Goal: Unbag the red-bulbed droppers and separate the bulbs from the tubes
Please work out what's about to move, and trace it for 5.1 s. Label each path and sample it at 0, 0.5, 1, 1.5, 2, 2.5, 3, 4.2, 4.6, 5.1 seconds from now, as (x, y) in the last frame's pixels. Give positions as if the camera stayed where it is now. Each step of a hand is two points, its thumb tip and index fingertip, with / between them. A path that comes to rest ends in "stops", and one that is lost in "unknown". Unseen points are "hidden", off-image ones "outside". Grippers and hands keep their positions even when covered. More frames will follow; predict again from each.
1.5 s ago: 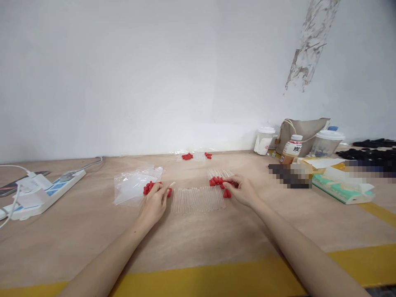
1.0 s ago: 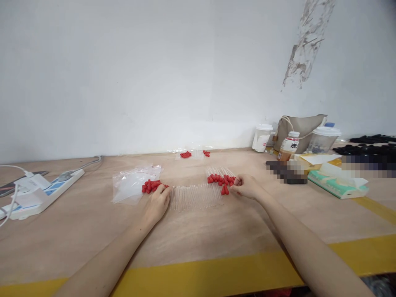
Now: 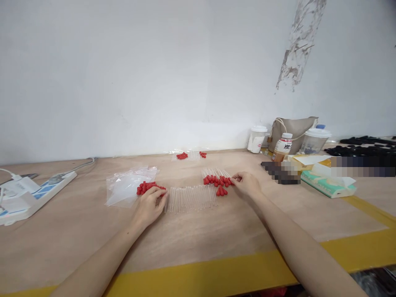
clear dropper tube: (225, 174) (222, 172) (188, 194) (186, 203) (185, 203) (166, 185) (167, 195) hidden hidden hidden
red rubber bulb: (237, 180) (232, 180) (199, 194) (197, 202) (201, 202) (234, 180) (229, 188) hidden hidden hidden
clear dropper tube: hidden hidden hidden hidden hidden hidden hidden (224, 174) (187, 190) (187, 201)
red rubber bulb: hidden hidden hidden hidden hidden hidden hidden (234, 180) (201, 192) (197, 201)
left hand: (166, 195)/(168, 193) (168, 196)/(170, 195) (180, 195)/(188, 187) (184, 202)/(188, 204) (176, 202)/(181, 203) (162, 191)/(167, 186) (166, 197)/(170, 198) (166, 210)/(155, 206) (175, 197)/(179, 187) (183, 203)/(186, 203)
right hand: (232, 179)/(232, 180) (225, 177)/(228, 183) (205, 194)/(204, 194) (197, 203)/(196, 203) (209, 198)/(204, 201) (233, 184)/(229, 181) (230, 189)/(232, 187) (226, 179)/(231, 185) (208, 193)/(208, 192) (199, 202)/(197, 200)

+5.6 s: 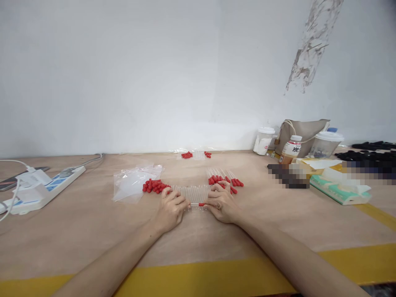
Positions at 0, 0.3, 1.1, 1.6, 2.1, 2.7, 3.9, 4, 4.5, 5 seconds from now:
clear dropper tube: (192, 205) (194, 205) (173, 184) (174, 194) hidden hidden hidden hidden hidden hidden
red rubber bulb: (202, 205) (203, 205) (234, 181) (233, 188) (234, 190) (234, 190) hidden hidden hidden hidden
clear dropper tube: hidden hidden hidden hidden (236, 176) (234, 169) (191, 203) (191, 203) (179, 188) (173, 192)
red rubber bulb: hidden hidden hidden hidden (242, 183) (242, 177) (201, 203) (200, 203) (223, 184) (234, 177)
left hand: (187, 204)/(190, 205) (187, 204)/(190, 205) (167, 190)/(172, 187) (177, 197)/(177, 199) (178, 196)/(178, 195) (175, 193)/(177, 192) (188, 202)/(190, 202) (189, 202)/(191, 202) (170, 191)/(175, 188) (171, 192)/(177, 188)
right hand: (205, 205)/(205, 208) (206, 206)/(207, 209) (233, 183)/(231, 180) (231, 187)/(235, 186) (241, 179)/(243, 181) (243, 177)/(244, 182) (205, 201)/(203, 204) (205, 202)/(203, 204) (223, 184)/(220, 184) (233, 180)/(236, 177)

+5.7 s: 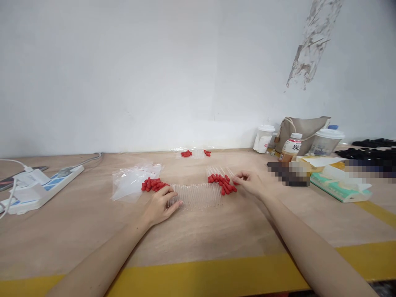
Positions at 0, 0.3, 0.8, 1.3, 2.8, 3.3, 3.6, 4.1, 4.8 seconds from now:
clear dropper tube: (229, 173) (229, 173) (222, 164) (190, 198) (173, 192) hidden hidden hidden hidden
red rubber bulb: hidden (237, 181) (232, 173) (199, 197) (234, 181) hidden hidden hidden hidden
clear dropper tube: hidden hidden hidden hidden hidden (228, 173) (228, 173) (228, 173) (188, 199)
red rubber bulb: hidden hidden hidden hidden hidden (234, 181) (234, 181) (234, 181) (198, 198)
left hand: (180, 201)/(179, 197) (176, 193)/(177, 193) (174, 191)/(177, 184) (188, 199)/(191, 198) (173, 191)/(177, 190) (181, 210)/(182, 192) (173, 213)/(178, 194) (175, 201)/(178, 188) (184, 198)/(190, 193)
right hand: (233, 178)/(235, 182) (238, 178)/(242, 183) (232, 174)/(234, 177) (204, 197)/(206, 199) (232, 179)/(235, 178) (233, 182)/(236, 183) (233, 180)/(237, 186) (232, 180)/(236, 185) (203, 199)/(202, 200)

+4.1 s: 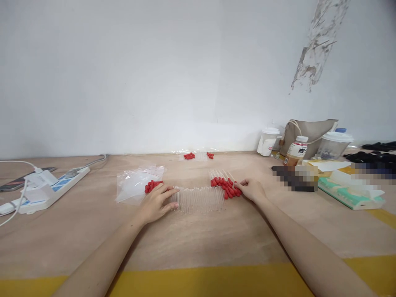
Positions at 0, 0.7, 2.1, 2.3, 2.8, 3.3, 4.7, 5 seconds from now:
clear dropper tube: (231, 176) (191, 202) (172, 185) (172, 193) (177, 199) hidden hidden hidden
red rubber bulb: (237, 184) (201, 202) (235, 178) (236, 183) (238, 191) hidden hidden hidden
left hand: (177, 204)/(181, 191) (187, 201)/(193, 197) (167, 191)/(173, 187) (170, 194)/(175, 193) (177, 198)/(179, 196) (181, 208)/(181, 192) (192, 203)/(194, 194) (195, 204)/(198, 203)
right hand: (235, 184)/(240, 188) (206, 203)/(205, 204) (235, 181)/(233, 178) (234, 182)/(237, 181) (237, 186)/(239, 187) (239, 182)/(240, 185) (216, 201)/(218, 204) (210, 206)/(211, 201)

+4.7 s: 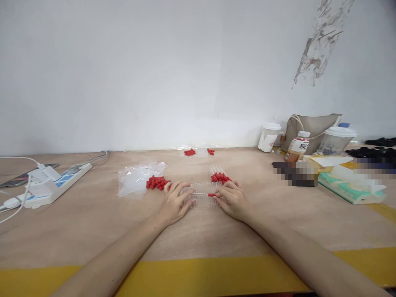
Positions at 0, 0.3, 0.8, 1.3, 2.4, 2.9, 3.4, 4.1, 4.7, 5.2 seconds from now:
clear dropper tube: (199, 194) (198, 198) (198, 199) (184, 183) (185, 195) hidden hidden hidden hidden hidden
red rubber bulb: (212, 195) (210, 198) (208, 199) (235, 174) (235, 184) hidden hidden hidden hidden hidden
clear dropper tube: hidden hidden hidden hidden hidden (222, 170) (224, 171) (200, 196) (198, 201) (179, 190)
red rubber bulb: hidden hidden hidden hidden hidden hidden (230, 177) (212, 196) (208, 202) (227, 188)
left hand: (192, 198)/(195, 189) (196, 199)/(198, 198) (193, 198)/(195, 200) (181, 189)/(187, 182) (190, 200)/(191, 196) (187, 198)/(188, 194) (186, 198)/(188, 196) (195, 200)/(198, 193) (191, 201)/(195, 201) (178, 192)/(183, 189)
right hand: (216, 195)/(218, 199) (210, 201)/(211, 196) (211, 198)/(213, 199) (236, 176)/(232, 173) (233, 176)/(235, 181) (233, 174)/(235, 178) (225, 173)/(231, 178) (210, 198)/(215, 201) (208, 202)/(213, 204) (225, 188)/(223, 188)

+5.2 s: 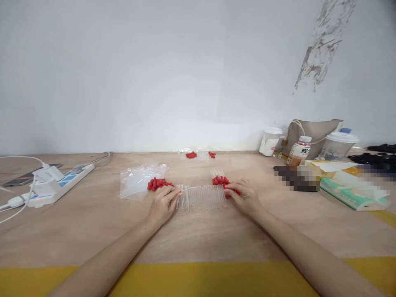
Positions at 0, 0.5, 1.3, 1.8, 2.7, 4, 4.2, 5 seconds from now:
clear dropper tube: (180, 191) (189, 193) hidden hidden hidden hidden hidden hidden
red rubber bulb: (228, 191) (241, 179) (240, 189) hidden hidden hidden hidden hidden
clear dropper tube: hidden hidden (221, 173) (221, 173) (203, 194) (186, 183) (186, 185) (190, 195)
red rubber bulb: hidden hidden (225, 180) (225, 180) (216, 195) (237, 174) (241, 174) (241, 184)
left hand: (180, 193)/(184, 191) (187, 194)/(196, 189) (194, 211)/(197, 197) (190, 212)/(189, 184) (193, 201)/(198, 187) (179, 189)/(186, 183) (183, 189)/(190, 185) (195, 204)/(197, 198)
right hand: (227, 190)/(224, 191) (238, 178)/(241, 178) (240, 177)/(240, 183) (223, 176)/(229, 184) (218, 195)/(219, 198) (239, 176)/(234, 173) (243, 175)/(244, 172) (239, 179)/(238, 184)

